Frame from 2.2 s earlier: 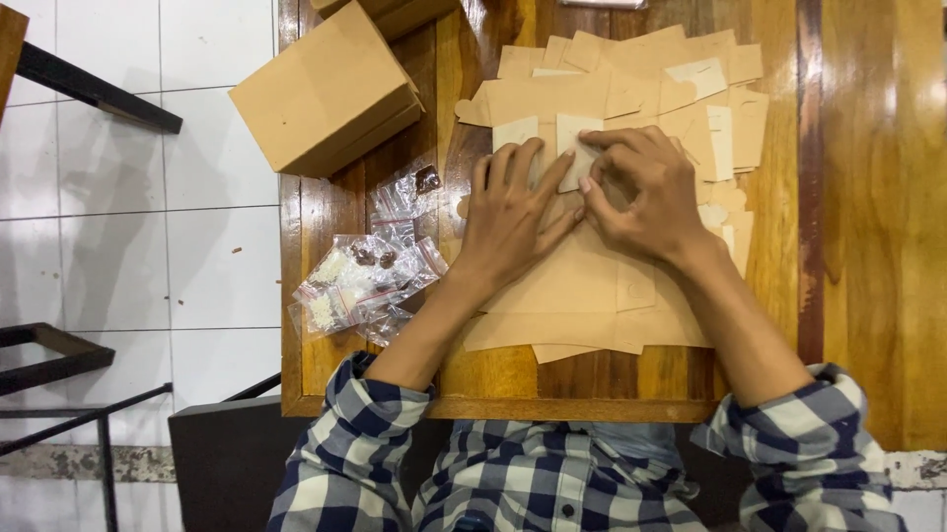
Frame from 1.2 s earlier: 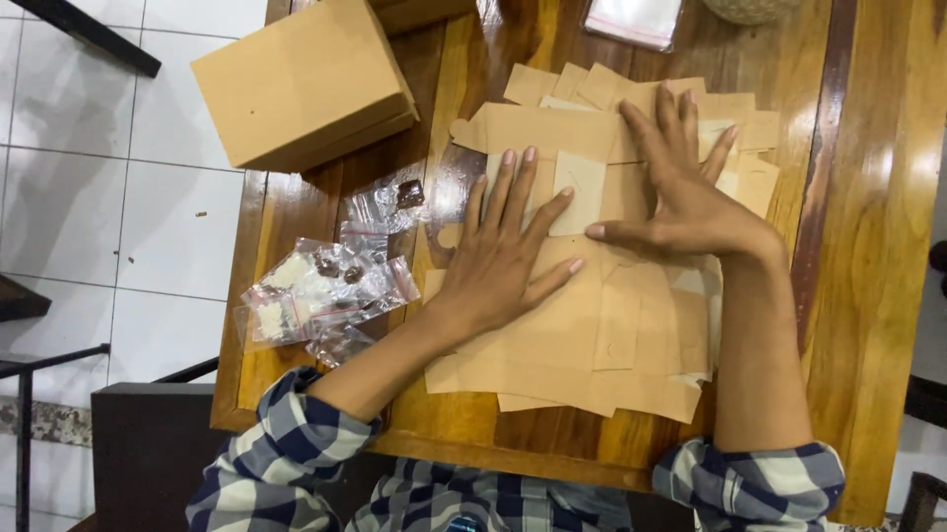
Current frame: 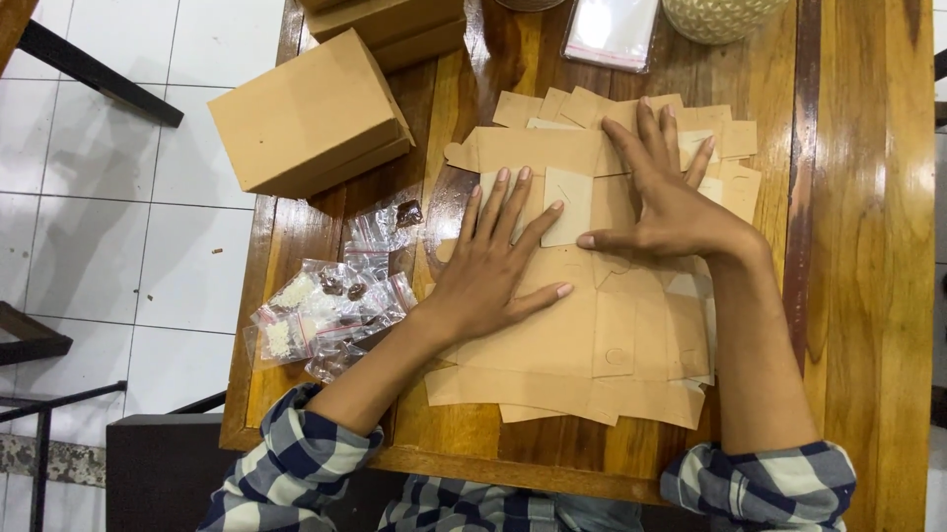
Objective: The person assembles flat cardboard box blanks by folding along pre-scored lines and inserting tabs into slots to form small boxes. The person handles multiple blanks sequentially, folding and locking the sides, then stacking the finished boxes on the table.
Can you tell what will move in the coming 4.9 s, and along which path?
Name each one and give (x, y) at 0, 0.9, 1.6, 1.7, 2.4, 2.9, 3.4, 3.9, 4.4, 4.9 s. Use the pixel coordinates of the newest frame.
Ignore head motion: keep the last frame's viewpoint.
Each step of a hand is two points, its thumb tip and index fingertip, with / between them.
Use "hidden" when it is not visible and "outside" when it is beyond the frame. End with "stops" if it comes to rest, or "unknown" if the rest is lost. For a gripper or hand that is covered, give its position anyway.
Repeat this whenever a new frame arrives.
left hand: (570, 289)/(561, 200) (569, 289)/(561, 202) (490, 209)/(508, 184) (494, 209)/(505, 181) (486, 228)/(493, 167) (492, 209)/(495, 160) (484, 235)/(497, 173) (491, 208)/(496, 167) (491, 212)/(498, 159) (488, 232)/(499, 168)
right hand: (582, 248)/(604, 116) (587, 189)/(606, 118) (580, 228)/(602, 117) (582, 199)/(596, 117) (551, 198)/(512, 188) stops

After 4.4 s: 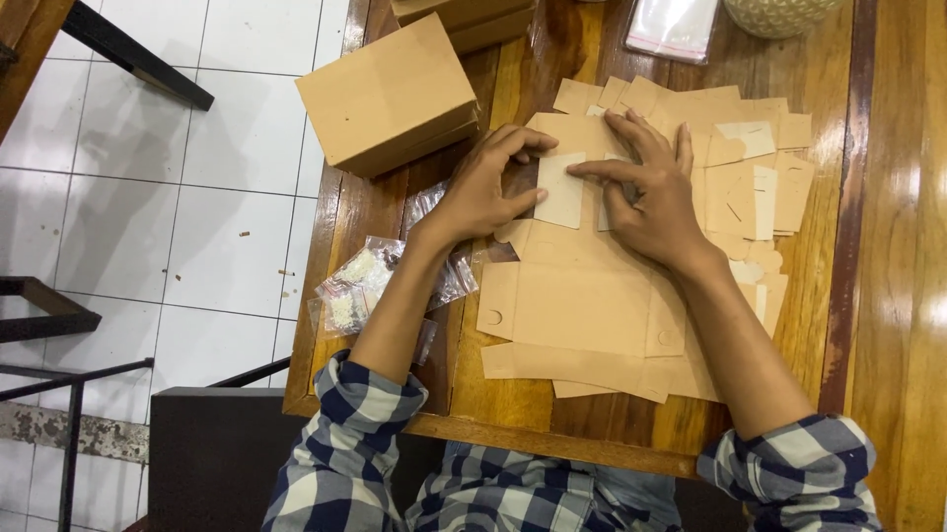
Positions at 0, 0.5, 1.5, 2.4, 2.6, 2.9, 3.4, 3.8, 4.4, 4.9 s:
flat brown cardboard box blank with cream reverse: (584, 253) (586, 253) (586, 253) (596, 250) (598, 245) (612, 232) (601, 206) (681, 201) (609, 215) (602, 222)
left hand: (546, 197)/(558, 145) (542, 216)/(557, 154) (548, 201)/(560, 160) (598, 222)/(564, 167) (573, 218)/(560, 174) (550, 173)/(561, 145) (551, 193)/(563, 178) (673, 344)/(693, 341) (637, 316)/(652, 307) (638, 300)/(652, 192)
right hand: (612, 184)/(572, 172) (611, 183)/(574, 173) (613, 184)/(574, 173) (627, 196)/(647, 141) (677, 187)/(686, 127) (724, 160)/(721, 135) (619, 189)/(603, 185) (645, 187)/(640, 170) (659, 193)/(635, 186) (689, 171)/(641, 174)

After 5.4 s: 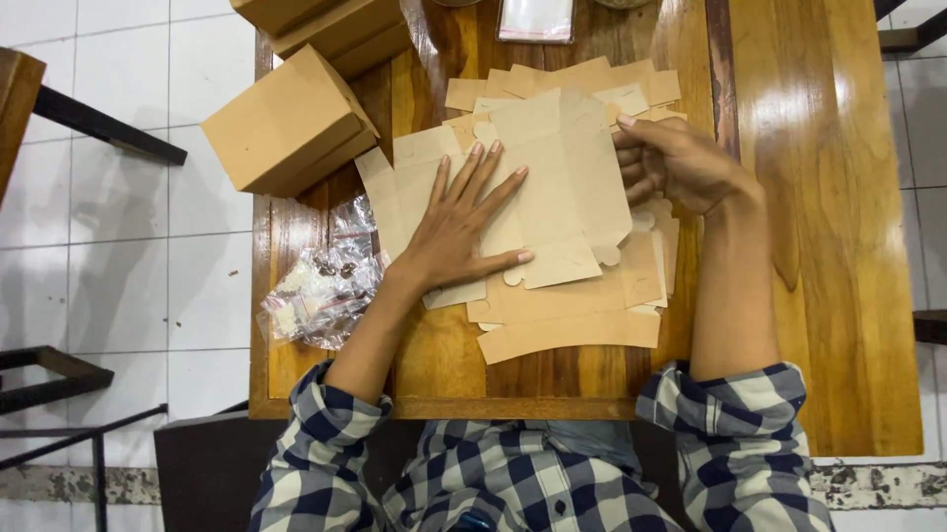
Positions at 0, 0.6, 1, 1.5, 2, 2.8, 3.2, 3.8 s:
flat brown cardboard box blank with cream reverse: (500, 204) (475, 213) (475, 208) stops
left hand: (535, 258)/(530, 169) (568, 215)/(527, 141) (553, 241)/(546, 160) (543, 216)/(544, 156) stops
right hand: (624, 122)/(594, 154) (591, 162)/(567, 155) (580, 172)/(572, 118) (564, 226)/(568, 107) (555, 157)/(565, 102) (561, 228)/(572, 97) (560, 234)/(571, 98) (555, 174)/(569, 98)

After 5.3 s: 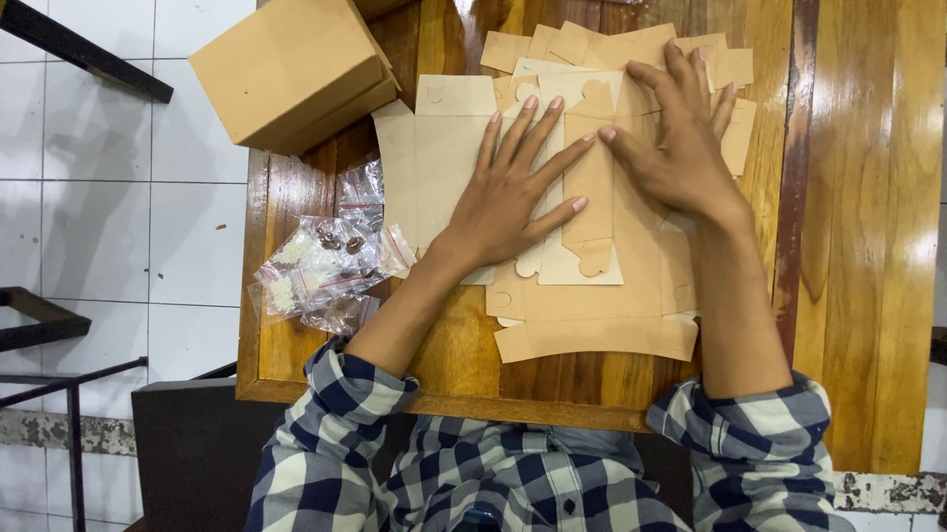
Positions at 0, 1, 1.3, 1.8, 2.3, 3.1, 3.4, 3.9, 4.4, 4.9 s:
flat brown cardboard box blank with cream reverse: (503, 179) (502, 178) (502, 178) (501, 181) (510, 169) (550, 211) (536, 236) (542, 233) (528, 232) (528, 229)
left hand: (584, 202)/(592, 133) (583, 202)/(593, 135) (585, 204)/(592, 134) (574, 180)/(562, 104) (576, 176)/(568, 99) (496, 126)/(564, 131) (375, 65)/(467, 64) (506, 149)/(506, 119) (627, 281)/(639, 187) (598, 282)/(609, 210)
right hand: (601, 132)/(623, 69) (601, 226)/(625, 69) (600, 190)/(622, 70) (573, 164)/(621, 146) (639, 133)/(637, 108) (683, 277)/(671, 265) (690, 297)/(659, 260) (668, 267)/(663, 253) (662, 263)/(696, 185) (619, 278)/(662, 187)

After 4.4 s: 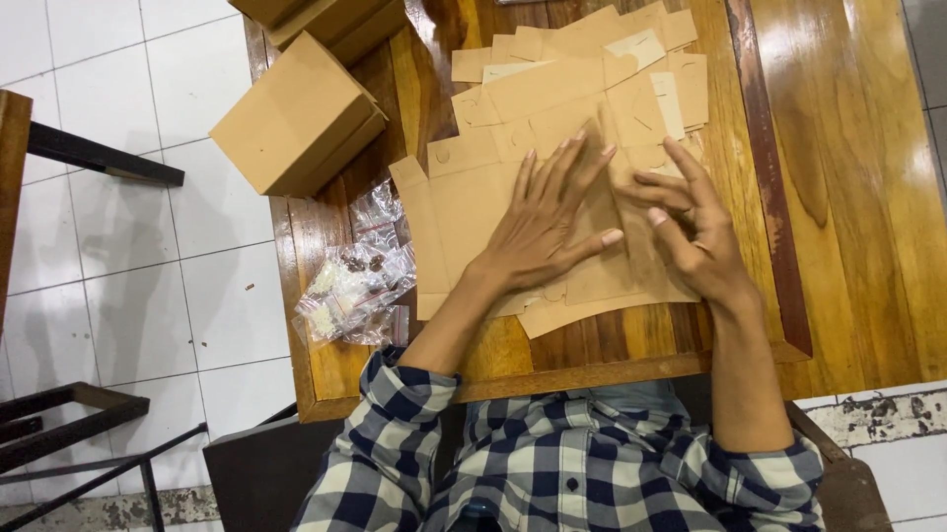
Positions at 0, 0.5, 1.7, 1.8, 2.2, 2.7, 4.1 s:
left hand: (623, 239)/(613, 153) (600, 247)/(594, 181) (602, 236)/(589, 176) stops
right hand: (650, 215)/(663, 139) (617, 239)/(636, 149) (602, 189)/(617, 93) (605, 211)/(616, 99) (607, 227)/(611, 109) (597, 153)/(616, 94) (606, 140)/(626, 101)

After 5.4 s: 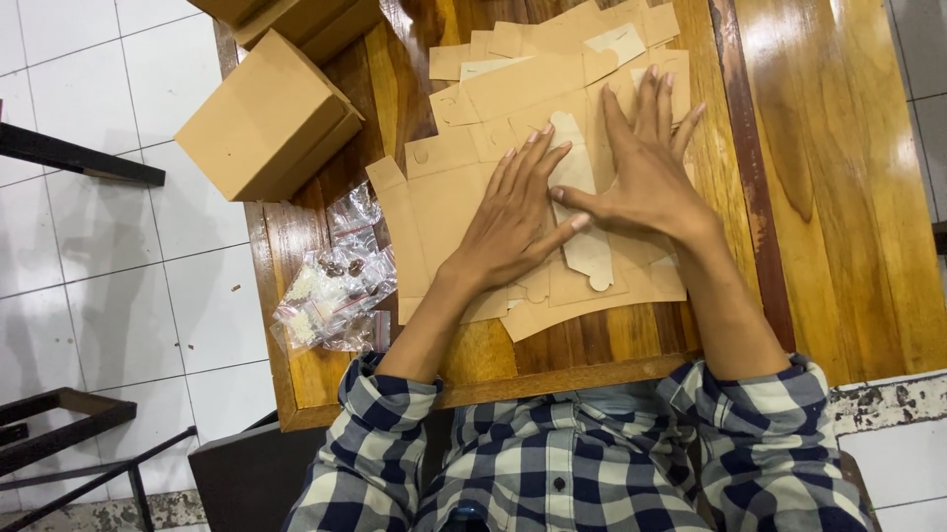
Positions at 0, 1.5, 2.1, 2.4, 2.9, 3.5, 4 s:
flat brown cardboard box blank with cream reverse: (503, 211) (533, 138) (574, 149) (580, 143) (575, 144) stops
left hand: (585, 220)/(568, 144) (526, 211)/(521, 118) (514, 159)/(483, 92) (537, 256)/(562, 199) (527, 288)/(563, 202) (521, 286)/(561, 216) (536, 263)/(552, 200)
right hand: (551, 190)/(606, 82) (633, 253)/(627, 269) (603, 269)/(587, 256) (672, 261)/(684, 222) (678, 254)/(700, 215) (659, 252)/(653, 233) (656, 247)/(661, 227)

